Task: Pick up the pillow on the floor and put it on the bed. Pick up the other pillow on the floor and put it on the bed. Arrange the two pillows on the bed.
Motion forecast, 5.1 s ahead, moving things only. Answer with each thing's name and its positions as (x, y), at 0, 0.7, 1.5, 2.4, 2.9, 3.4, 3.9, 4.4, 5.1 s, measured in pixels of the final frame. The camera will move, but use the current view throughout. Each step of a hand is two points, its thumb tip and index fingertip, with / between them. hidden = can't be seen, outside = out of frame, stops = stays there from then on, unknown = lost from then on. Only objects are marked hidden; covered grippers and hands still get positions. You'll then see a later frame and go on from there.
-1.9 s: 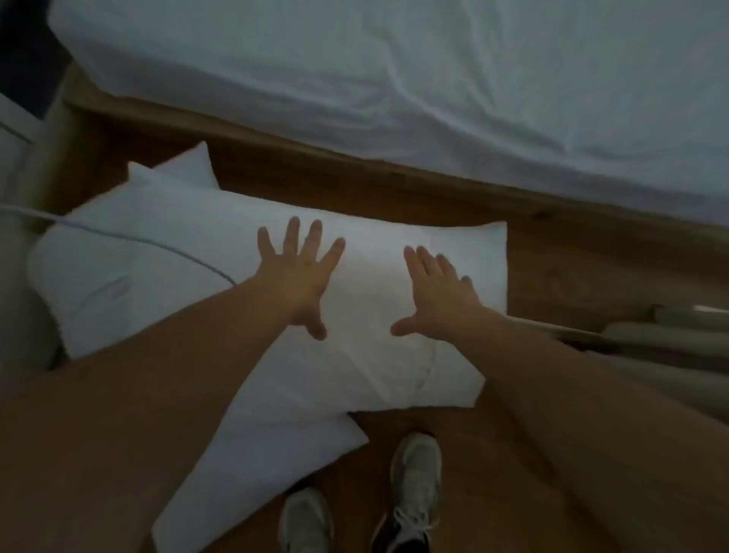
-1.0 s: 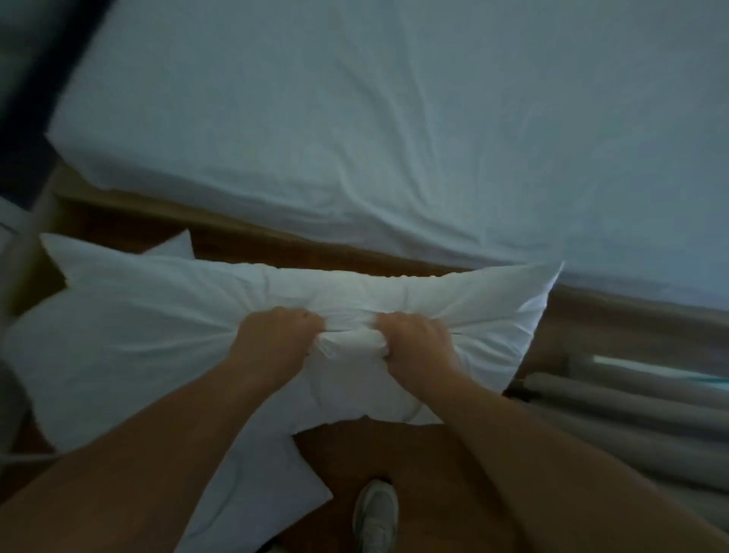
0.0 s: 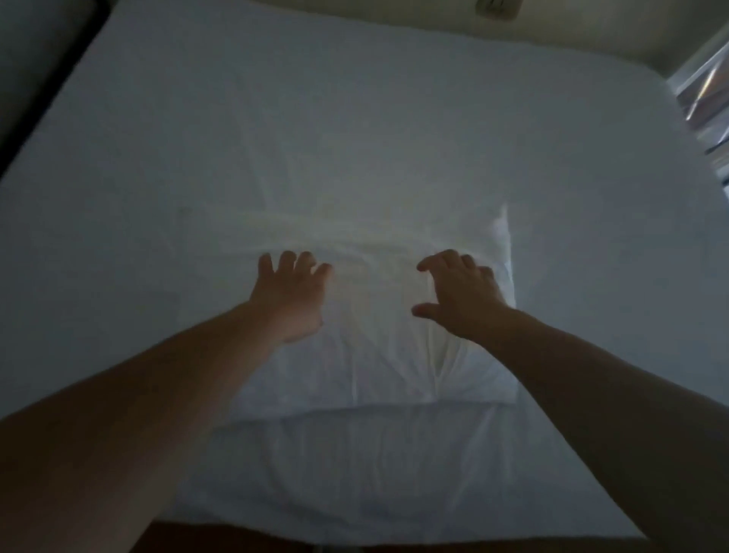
white pillow: (353, 314) (310, 297) stops
white pillow: outside outside outside outside outside outside (32, 366) (111, 357) (103, 339)
left hand: (324, 314)/(325, 267) (194, 354)/(189, 322) outside outside outside outside (61, 313)/(17, 261) (112, 315)/(62, 262) (95, 276)/(84, 257)
right hand: (410, 308)/(420, 265) (285, 364)/(287, 324) outside outside outside outside (76, 266)/(90, 217) (119, 276)/(114, 220) (136, 284)/(123, 226)

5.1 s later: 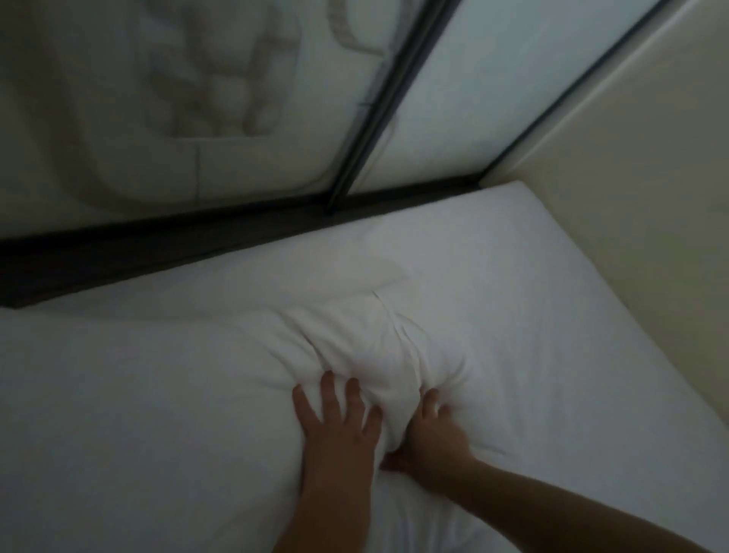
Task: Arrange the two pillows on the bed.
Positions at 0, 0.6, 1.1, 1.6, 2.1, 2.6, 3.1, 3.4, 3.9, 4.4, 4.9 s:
white pillow: (262, 433) (314, 544) (324, 546) outside (714, 500) (613, 469) (724, 343) (579, 339) (451, 292) (446, 296) (495, 302)
left hand: (376, 438)/(381, 396) (339, 519)/(283, 377) (298, 495)/(283, 501) (607, 325)/(642, 330) (677, 436)/(717, 382) (585, 441)/(576, 428) (678, 341)/(636, 343) (547, 340)/(521, 306) (498, 280)/(472, 250) (476, 289)/(447, 266) (514, 297)/(474, 259)
right hand: (375, 461)/(418, 382) (425, 434)/(431, 317) (412, 372)/(412, 369) (724, 243)/outside (671, 427)/(699, 356) (609, 409)/(604, 384) (661, 337)/(659, 313) (583, 294)/(569, 263) (504, 297)/(500, 274) (488, 307)/(483, 278) (509, 289)/(501, 278)

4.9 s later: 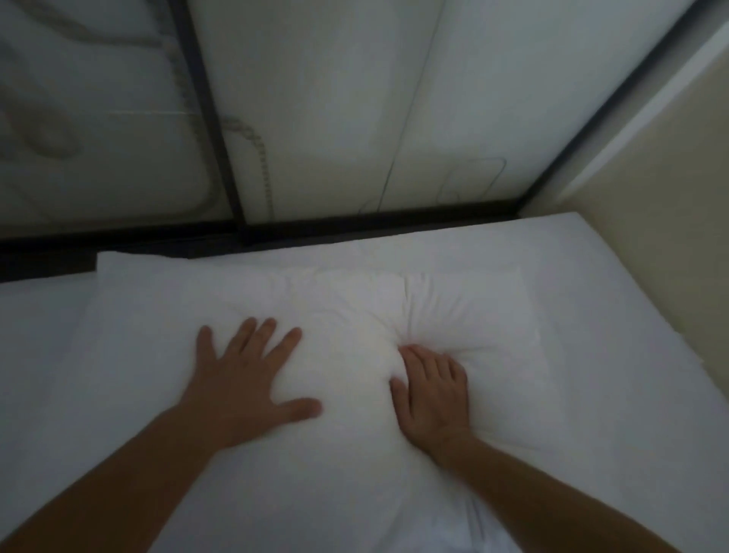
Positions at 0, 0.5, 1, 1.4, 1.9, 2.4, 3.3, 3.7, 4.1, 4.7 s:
white pillow: (313, 399) (315, 403) (509, 403) (498, 364) (488, 352) (481, 346) (461, 351) (497, 358) (474, 359) (474, 359)
left hand: (316, 401)/(296, 321) (256, 456)/(251, 447) (429, 390)/(433, 401) (511, 406)/(494, 331) (483, 428)/(448, 379) (463, 397)/(447, 365) (455, 354)/(423, 354) (477, 387)/(446, 332) (474, 419)/(416, 357) (516, 368)/(456, 330)
right hand: (394, 378)/(400, 355) (419, 363)/(434, 382) (636, 272)/(643, 316) (559, 332)/(567, 308) (542, 311)/(546, 328) (572, 279)/(575, 317) (514, 313)/(513, 331) (552, 277)/(550, 278) (583, 287)/(586, 258) (564, 270)/(570, 240)

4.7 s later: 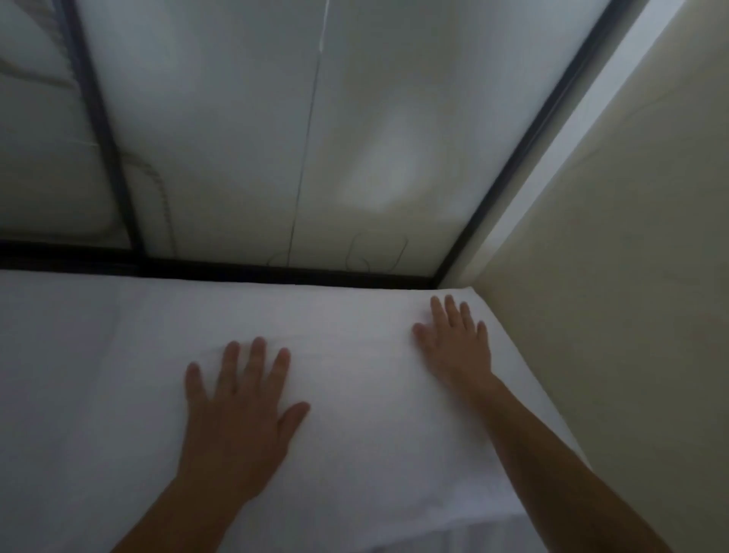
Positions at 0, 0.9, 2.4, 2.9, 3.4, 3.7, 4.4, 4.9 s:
left hand: (307, 398)/(283, 363) (274, 438)/(251, 373) (69, 448)/(86, 392) (65, 487)/(79, 426) (85, 491)/(88, 400) outside outside unknown
right hand: (420, 325)/(435, 301) (417, 328)/(429, 305) outside outside outside outside outside outside

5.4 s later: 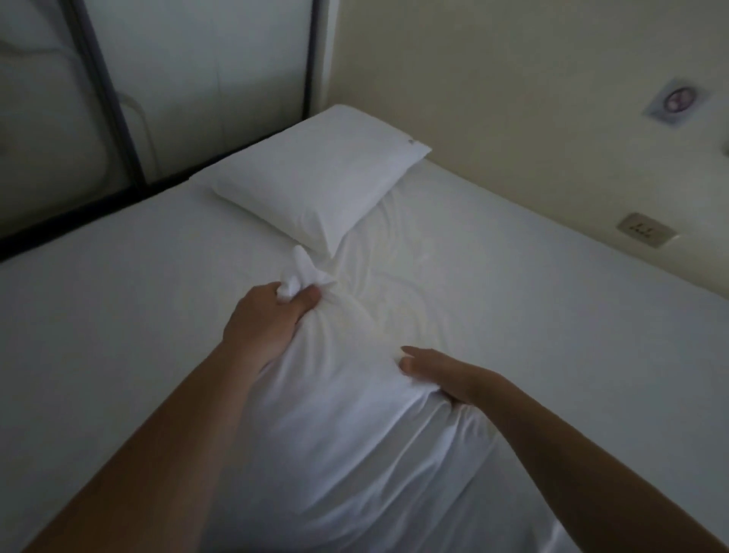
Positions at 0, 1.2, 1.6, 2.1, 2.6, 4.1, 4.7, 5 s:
white pillow: (359, 450) (268, 322) (258, 318) (265, 320) (228, 323) (85, 321) (92, 330) (92, 330)
left hand: (321, 282)/(304, 301) (232, 288)/(216, 249) (255, 290)/(214, 254) (262, 302)/(235, 303) (204, 290)/(166, 288) (61, 289)/(39, 309) (50, 336)/outside outside
right hand: (395, 367)/(387, 365) (306, 334)/(313, 306) (298, 298)/(309, 269) (302, 315)/(313, 305) (283, 235)/(293, 259) (121, 254)/(114, 227) (139, 264)/(137, 237) (166, 243)/(196, 209)

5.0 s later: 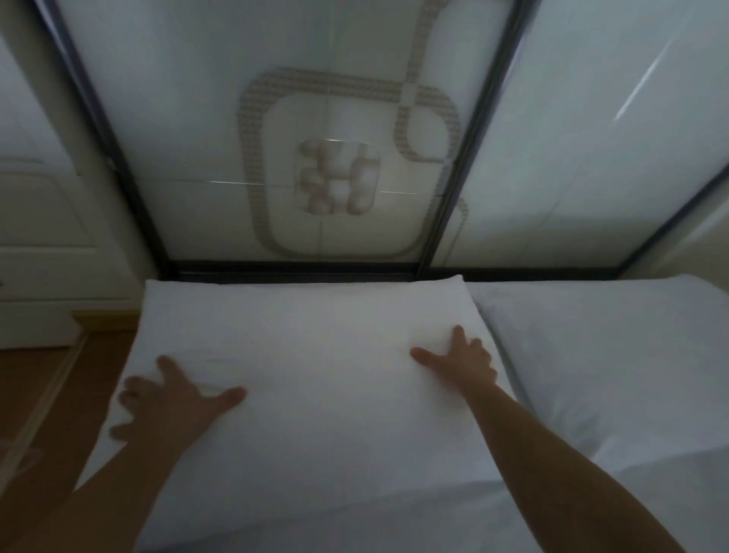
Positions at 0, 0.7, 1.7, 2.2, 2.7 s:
white pillow: (313, 399) (314, 398) (316, 381) (329, 383) (329, 383)
left hand: (247, 384)/(164, 358) (272, 380)/(271, 385) (276, 368)/(265, 371) (345, 385)/(305, 366) (224, 448)/(188, 407)
right hand: (415, 350)/(460, 328) (360, 374)/(369, 343) (407, 333)/(408, 328) (404, 349)/(420, 318) (425, 403)/(448, 372)

